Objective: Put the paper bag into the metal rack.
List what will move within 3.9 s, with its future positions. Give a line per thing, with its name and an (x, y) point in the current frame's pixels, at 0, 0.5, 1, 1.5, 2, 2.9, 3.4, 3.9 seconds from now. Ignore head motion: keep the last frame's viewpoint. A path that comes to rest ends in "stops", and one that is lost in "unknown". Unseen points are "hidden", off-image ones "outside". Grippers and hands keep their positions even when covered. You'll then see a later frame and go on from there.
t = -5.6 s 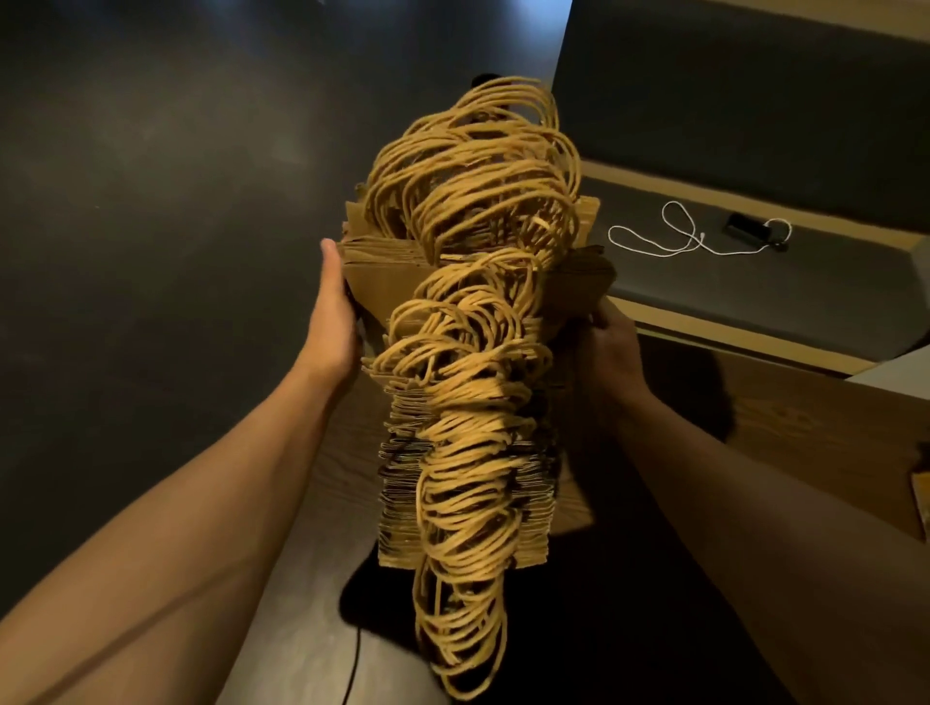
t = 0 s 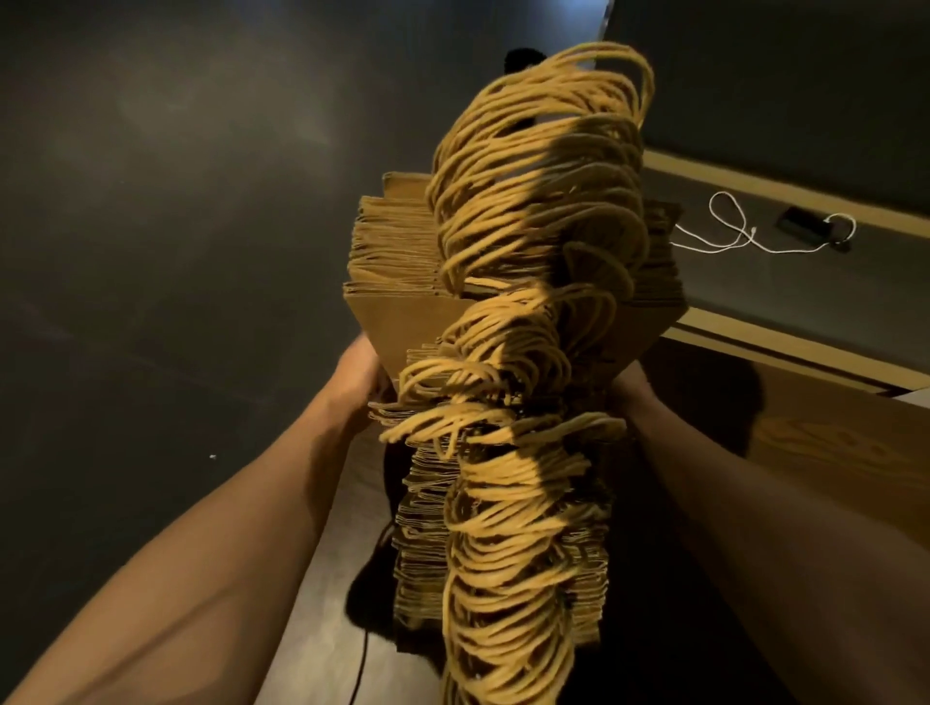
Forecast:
stack of small brown paper bags: (501, 516) (501, 516) (494, 484) (491, 464) (492, 473) (490, 470) (491, 470) (486, 439)

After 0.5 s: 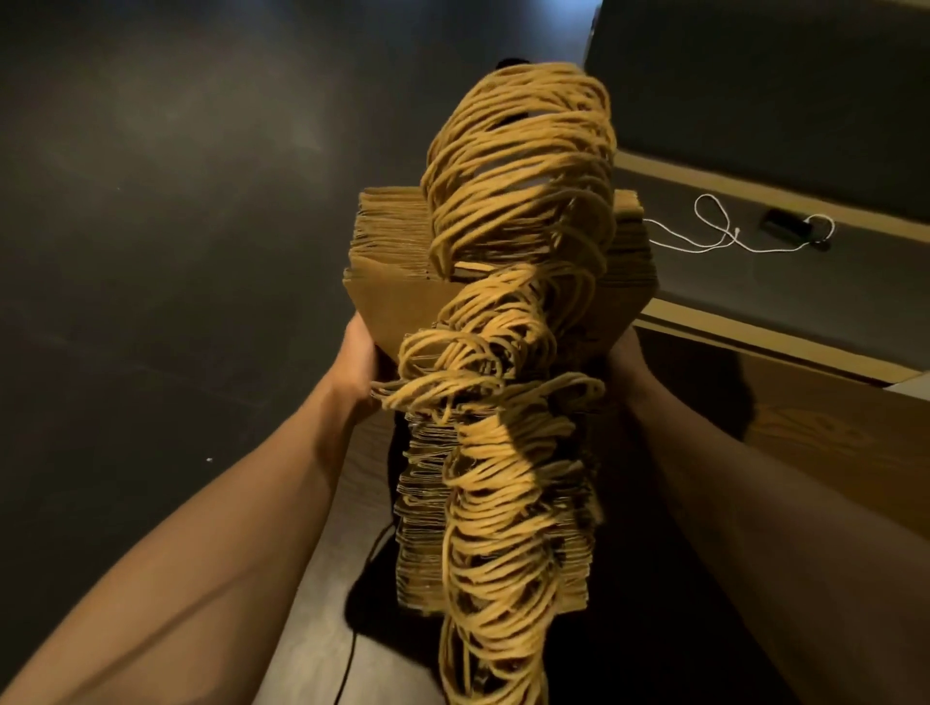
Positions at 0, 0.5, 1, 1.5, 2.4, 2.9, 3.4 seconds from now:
stack of small brown paper bags: (494, 491) (490, 468) (488, 447) (488, 451) (487, 450) (487, 449) (483, 425)

